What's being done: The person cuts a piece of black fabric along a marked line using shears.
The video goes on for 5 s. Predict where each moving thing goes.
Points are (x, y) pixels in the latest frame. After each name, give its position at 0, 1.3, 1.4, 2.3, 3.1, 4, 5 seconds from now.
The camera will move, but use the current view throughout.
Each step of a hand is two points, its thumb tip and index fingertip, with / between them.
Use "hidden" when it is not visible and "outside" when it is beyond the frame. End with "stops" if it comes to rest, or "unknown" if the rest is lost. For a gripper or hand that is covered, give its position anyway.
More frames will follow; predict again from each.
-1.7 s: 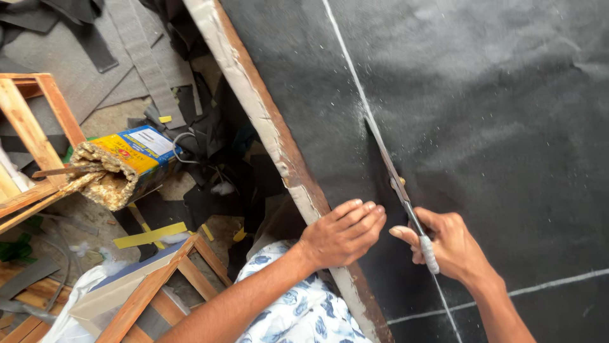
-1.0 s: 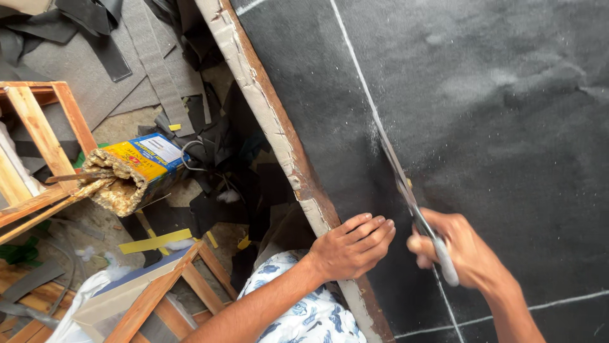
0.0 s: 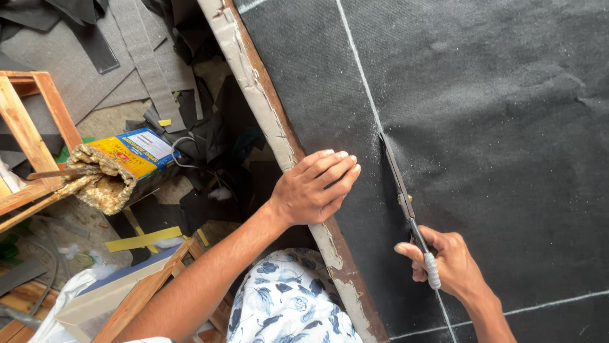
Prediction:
large metal shears with cloth-wrapped handle: (406, 205) (387, 152) (385, 151) (373, 107) (359, 73) (394, 173) (161, 73)
left hand: (346, 189)/(360, 169) (344, 191)/(358, 171) (342, 189)/(356, 171) (339, 193)/(352, 174) (339, 197)/(350, 179) (294, 198)/(304, 178) outside
right hand: (396, 243)/(416, 260) (376, 192)/(389, 206) (377, 193)/(390, 203) (361, 153)/(377, 168) (348, 118)/(356, 133) (393, 218)/(406, 236) (97, 66)/(98, 90)

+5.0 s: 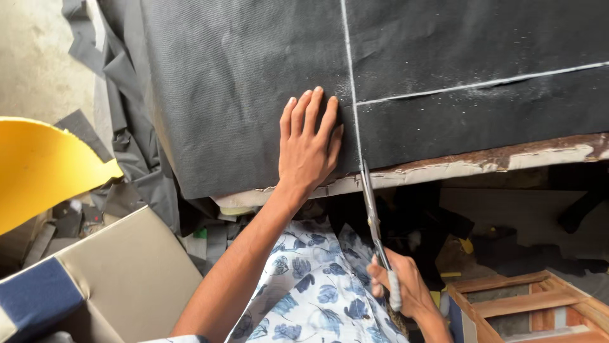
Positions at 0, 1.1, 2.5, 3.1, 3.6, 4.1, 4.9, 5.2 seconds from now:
large metal shears with cloth-wrapped handle: (374, 227) (366, 196) (362, 164) (360, 150) (357, 136) (357, 131) (354, 102) (352, 82)
left hand: (340, 125)/(333, 93) (339, 124)/(331, 92) (336, 125)/(329, 94) (336, 126)/(327, 94) (330, 123)/(316, 89) (314, 71)/(315, 38) (313, 68)/(310, 32) (313, 62)/(309, 23)
right hand: (369, 262)/(374, 271) (351, 228)/(361, 241) (348, 188)/(358, 207) (350, 180)/(361, 202) (341, 166)/(350, 183) (345, 164)/(359, 187) (342, 130)/(353, 157) (335, 118)/(350, 137)

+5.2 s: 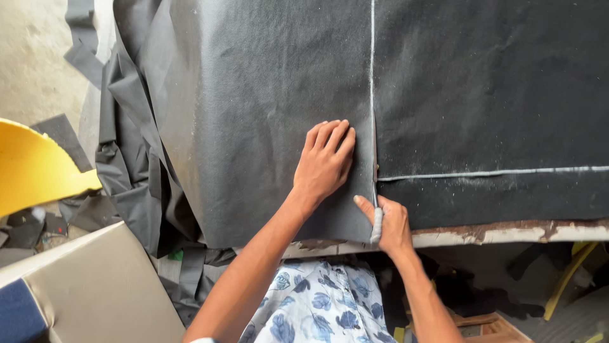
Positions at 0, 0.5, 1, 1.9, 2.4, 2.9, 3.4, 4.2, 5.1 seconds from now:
large metal shears with cloth-wrapped handle: (375, 173) (378, 160) (376, 150) (378, 129) (376, 110) (377, 103) (377, 72) (376, 29) outside
left hand: (350, 158)/(353, 132) (352, 151)/(357, 123) (351, 150)/(355, 123) (345, 100)/(359, 65) (346, 95)/(357, 62) (345, 90)/(356, 64) (346, 94)/(355, 64) (346, 90)/(356, 62) outside
right hand: (359, 202)/(368, 217) (361, 183)/(364, 197) (360, 177)/(362, 191) (363, 151)/(366, 174) (364, 133)/(370, 160) (366, 128)/(373, 149) (364, 98)/(369, 123) (360, 57)/(366, 84) (364, 23)/(372, 56)

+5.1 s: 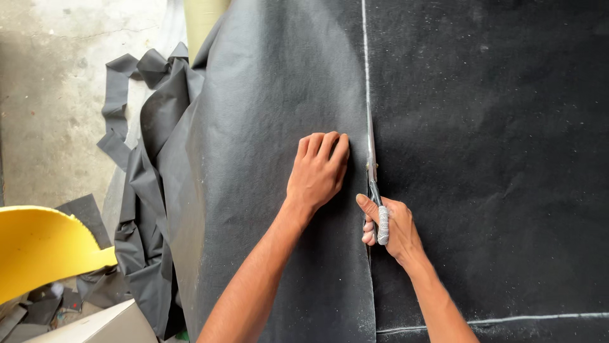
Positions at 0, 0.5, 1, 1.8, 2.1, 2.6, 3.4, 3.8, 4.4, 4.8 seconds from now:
large metal shears with cloth-wrapped handle: (372, 170) (371, 150) (369, 132) (369, 126) (369, 121) (370, 99) (369, 78) (366, 72) (366, 43) (366, 22)
right hand: (359, 196)/(368, 222) (361, 177)/(368, 204) (359, 156)/(366, 184) (353, 153)/(361, 176) (362, 145)/(367, 173) (359, 120)/(367, 150) (360, 99)/(365, 132) (352, 97)/(364, 123) (351, 69)/(363, 97) (353, 41)/(361, 77)

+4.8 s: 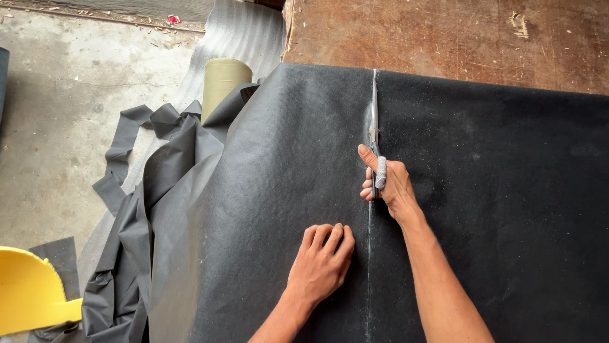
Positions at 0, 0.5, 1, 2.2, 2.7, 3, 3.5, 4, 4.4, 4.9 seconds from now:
large metal shears with cloth-wrapped handle: (374, 133) (374, 120) (379, 118) outside outside outside outside outside outside outside
left hand: (350, 251)/(348, 229) (348, 251)/(347, 229) (348, 247)/(351, 225) outside outside outside outside outside outside outside
right hand: (362, 149)/(367, 176) (362, 130)/(368, 160) (357, 131)/(369, 157) outside outside unknown

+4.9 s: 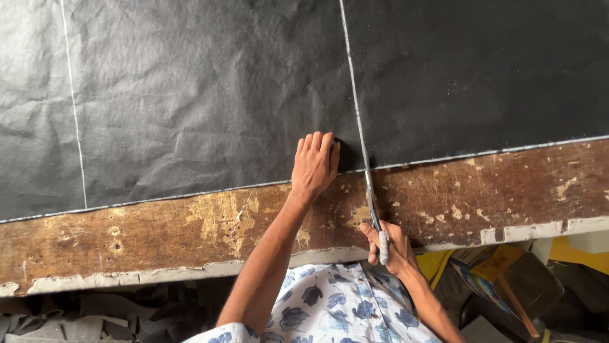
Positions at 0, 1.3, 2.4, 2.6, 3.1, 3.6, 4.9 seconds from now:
large metal shears with cloth-wrapped handle: (370, 197) (366, 158) (359, 118) (356, 111) (356, 90) (351, 67) (343, 13)
right hand: (365, 226)/(371, 242) (361, 180)/(368, 199) (348, 137)/(358, 158) (349, 129)/(354, 151) (348, 109)/(357, 133) (345, 85)/(352, 109) (335, 33)/(347, 58)

